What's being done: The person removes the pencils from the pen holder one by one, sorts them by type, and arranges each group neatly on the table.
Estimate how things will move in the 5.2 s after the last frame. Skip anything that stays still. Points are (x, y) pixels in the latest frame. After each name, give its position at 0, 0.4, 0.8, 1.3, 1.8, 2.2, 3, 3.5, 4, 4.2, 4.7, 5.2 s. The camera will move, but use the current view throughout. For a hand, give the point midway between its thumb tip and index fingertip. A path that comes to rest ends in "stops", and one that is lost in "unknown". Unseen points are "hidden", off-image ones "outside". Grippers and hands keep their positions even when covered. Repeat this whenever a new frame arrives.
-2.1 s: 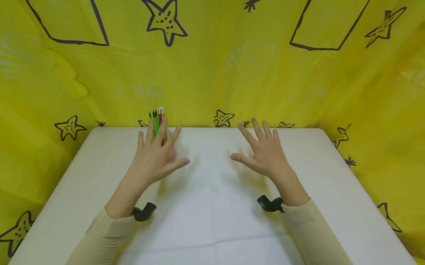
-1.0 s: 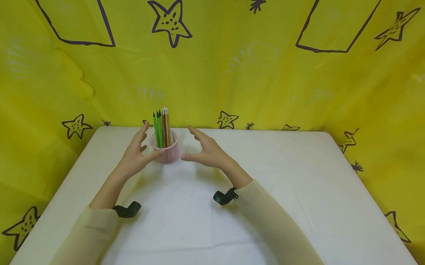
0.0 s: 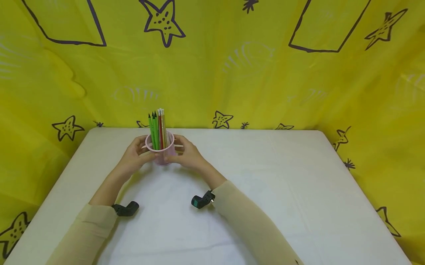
pink pen holder cup: (161, 149) (168, 152) (174, 155) (181, 158) (191, 161) (196, 163) (206, 166) (209, 168) stops
left hand: (156, 145) (163, 148) (169, 150) (176, 154) (185, 156) (191, 159) (202, 161) stops
right hand: (169, 147) (177, 147) (183, 149) (190, 153) (200, 156) (205, 159) (217, 162) (221, 162) (219, 147) stops

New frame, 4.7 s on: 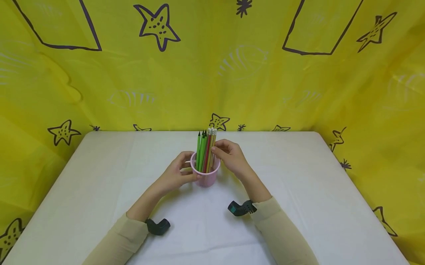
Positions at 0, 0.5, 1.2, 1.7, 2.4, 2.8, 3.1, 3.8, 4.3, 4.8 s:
yellow pencil with eraser: (212, 151) (213, 151) (216, 152) (219, 151) (234, 142) (247, 136) (254, 133) (247, 145) (245, 152) (242, 158)
right hand: (215, 148) (216, 149) (218, 148) (221, 144) (238, 132) (248, 127) (256, 125) (249, 134) (246, 141) (242, 148)

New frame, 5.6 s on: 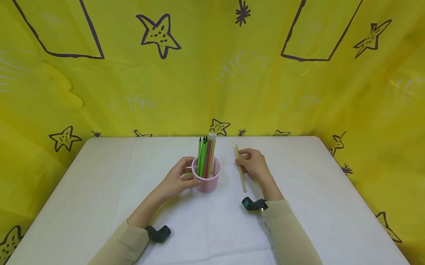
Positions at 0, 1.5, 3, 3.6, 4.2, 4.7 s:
yellow pencil with eraser: hidden hidden (216, 155) (221, 152) (230, 147) (238, 144)
right hand: (240, 157) (235, 152) (219, 153) (226, 147) (236, 140) (246, 136)

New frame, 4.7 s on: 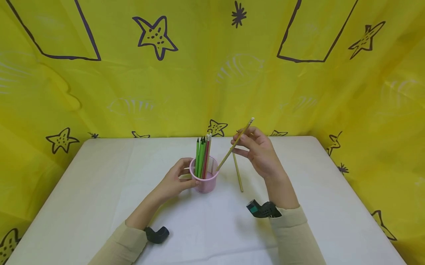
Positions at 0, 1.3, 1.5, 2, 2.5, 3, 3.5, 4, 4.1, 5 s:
yellow pencil with eraser: (235, 144) (246, 147) (247, 149) (248, 153) (246, 160) (245, 165) (244, 167) (244, 170) (244, 170) (243, 179)
right hand: (243, 136) (252, 136) (252, 137) (253, 141) (250, 147) (248, 153) (245, 156) (243, 158) (243, 158) (233, 148)

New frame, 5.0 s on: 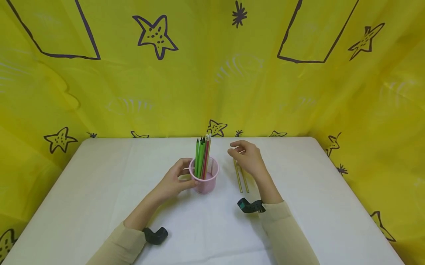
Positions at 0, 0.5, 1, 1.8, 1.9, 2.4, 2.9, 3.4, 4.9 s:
yellow pencil with eraser: hidden hidden hidden (210, 157) (210, 157) (212, 156) (214, 155) (218, 150) (252, 145)
right hand: (232, 148) (218, 149) (212, 151) (212, 155) (213, 155) (216, 153) (218, 150) (224, 146) (258, 136)

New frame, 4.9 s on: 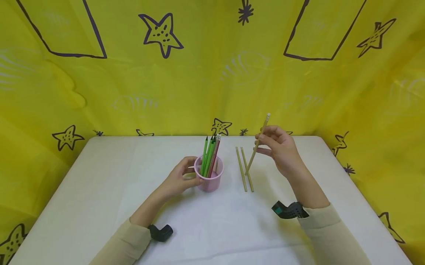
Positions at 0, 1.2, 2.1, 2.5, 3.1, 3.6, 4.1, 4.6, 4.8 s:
yellow pencil with eraser: (258, 144) (259, 152) (256, 166) (254, 168) (254, 169) (250, 170) (253, 177) stops
right hand: (264, 135) (261, 140) (256, 155) (254, 157) (254, 157) (253, 156) (244, 151) (231, 151) (226, 150)

